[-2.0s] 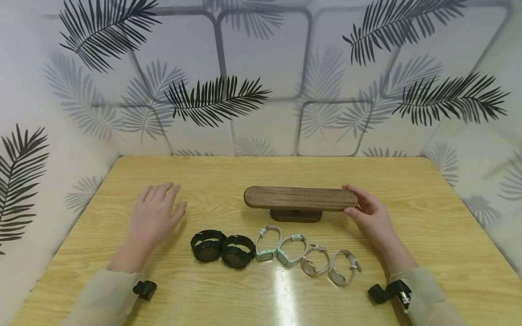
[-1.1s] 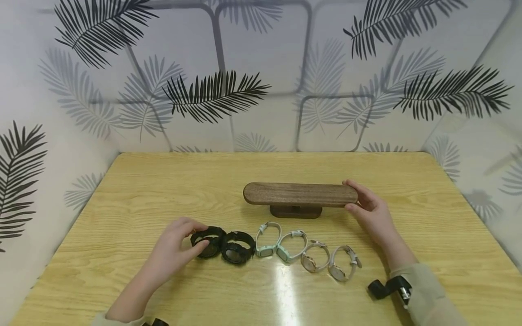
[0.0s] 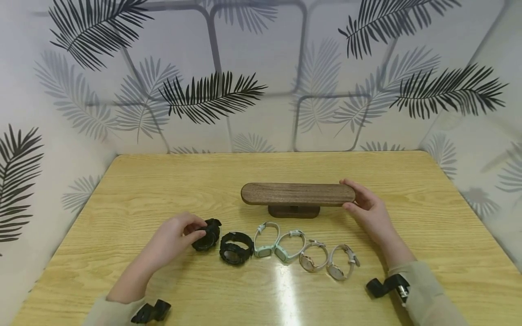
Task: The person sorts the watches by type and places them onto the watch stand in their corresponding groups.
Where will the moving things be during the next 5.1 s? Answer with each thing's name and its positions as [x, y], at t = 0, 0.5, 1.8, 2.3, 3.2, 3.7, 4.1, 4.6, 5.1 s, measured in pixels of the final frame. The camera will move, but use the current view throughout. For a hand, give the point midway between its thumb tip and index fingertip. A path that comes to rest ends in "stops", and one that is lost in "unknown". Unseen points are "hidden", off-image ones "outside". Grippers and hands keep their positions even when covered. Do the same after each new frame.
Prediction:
black digital sports watch: [207, 235] [214, 214] [246, 192] [252, 192] [268, 193] [278, 193] [283, 193] stops
left hand: [212, 225] [217, 204] [242, 187] [249, 191] [265, 190] [274, 190] [278, 190] [279, 190] [264, 204]

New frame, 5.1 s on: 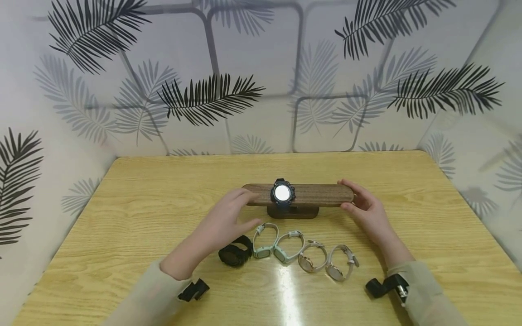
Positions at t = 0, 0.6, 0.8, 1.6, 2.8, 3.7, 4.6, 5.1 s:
black digital sports watch: [236, 252] [236, 251] [236, 251] [234, 248] [225, 206] [241, 194] [255, 193] [261, 192]
left hand: [262, 205] [244, 239] [243, 242] [240, 240] [224, 197] [239, 190] [253, 191] [259, 192]

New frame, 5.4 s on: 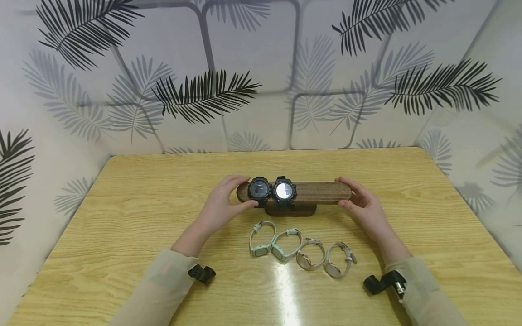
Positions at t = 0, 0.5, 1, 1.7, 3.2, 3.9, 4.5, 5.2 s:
round analog watch with pale strap: [338, 260] [338, 260] [338, 260] [338, 260] [336, 263] [347, 234] [363, 206] [353, 191]
right hand: [334, 187] [334, 187] [335, 187] [338, 186] [324, 257] [336, 226] [354, 198] [348, 184]

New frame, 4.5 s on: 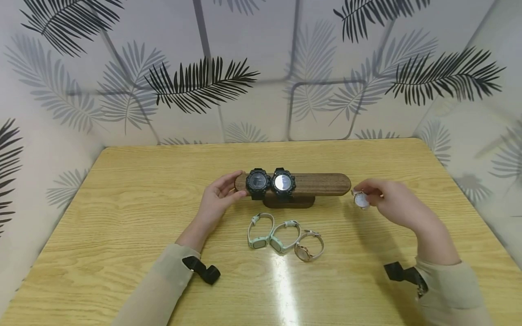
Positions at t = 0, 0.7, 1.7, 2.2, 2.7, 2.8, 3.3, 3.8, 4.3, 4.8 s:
round analog watch with pale strap: [361, 198] [352, 183] [346, 184] [343, 183] [345, 183] [346, 183] [342, 184] [337, 183] [326, 183] [309, 183]
right hand: [353, 191] [347, 177] [339, 183] [337, 183] [336, 183] [335, 182] [333, 183] [330, 183] [317, 182] [301, 183]

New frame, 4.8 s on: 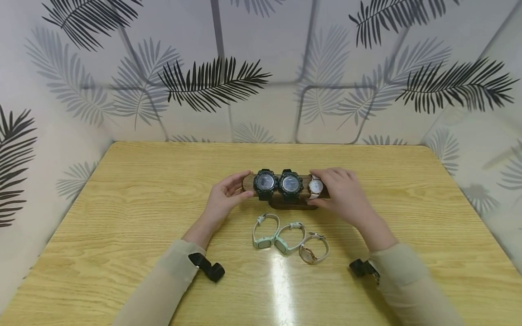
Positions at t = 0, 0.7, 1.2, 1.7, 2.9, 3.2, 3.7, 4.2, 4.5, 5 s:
right hand: [308, 185] [301, 186] [301, 185] [300, 186] [305, 185] [306, 227] [308, 246] [310, 248] [308, 250] [314, 241]

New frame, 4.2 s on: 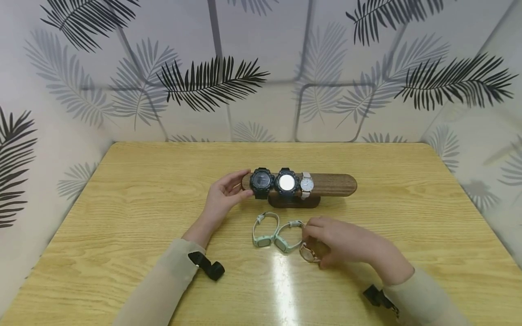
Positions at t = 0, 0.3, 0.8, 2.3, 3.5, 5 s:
rose-gold analog watch with pale strap: [312, 251] [311, 252] [314, 245] [352, 182] [339, 184] [321, 184]
right hand: [309, 246] [307, 248] [313, 240] [346, 183] [332, 184] [312, 185]

